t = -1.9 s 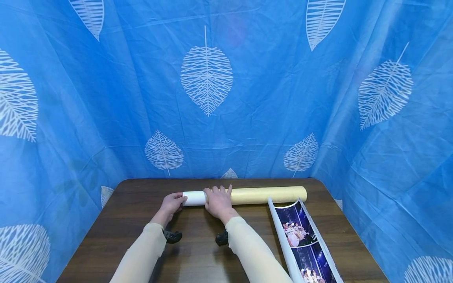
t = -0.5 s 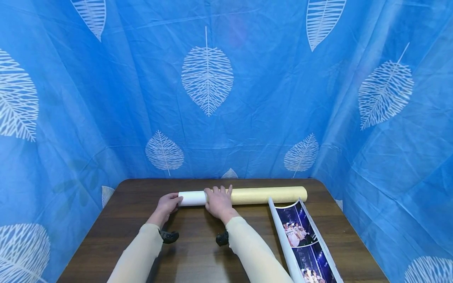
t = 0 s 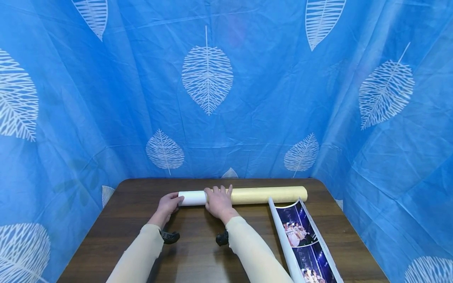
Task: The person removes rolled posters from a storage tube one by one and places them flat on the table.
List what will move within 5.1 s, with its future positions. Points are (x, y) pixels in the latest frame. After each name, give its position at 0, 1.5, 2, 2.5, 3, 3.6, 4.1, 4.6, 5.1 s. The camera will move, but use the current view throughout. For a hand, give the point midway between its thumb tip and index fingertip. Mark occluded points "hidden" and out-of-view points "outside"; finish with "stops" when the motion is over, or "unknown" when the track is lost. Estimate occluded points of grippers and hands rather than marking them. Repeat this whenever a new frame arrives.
left hand: (181, 197) (179, 198) (177, 198) (174, 198) (172, 198) (170, 199) (167, 199) (164, 199) (162, 197)

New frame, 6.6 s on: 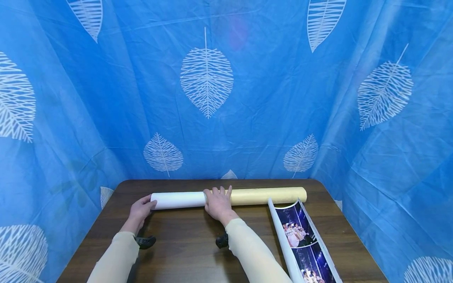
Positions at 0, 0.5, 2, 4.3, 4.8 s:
group photo poster with white back: (182, 200) (180, 200) (177, 201) hidden (157, 190)
left hand: (153, 199) (150, 200) (140, 201) unknown

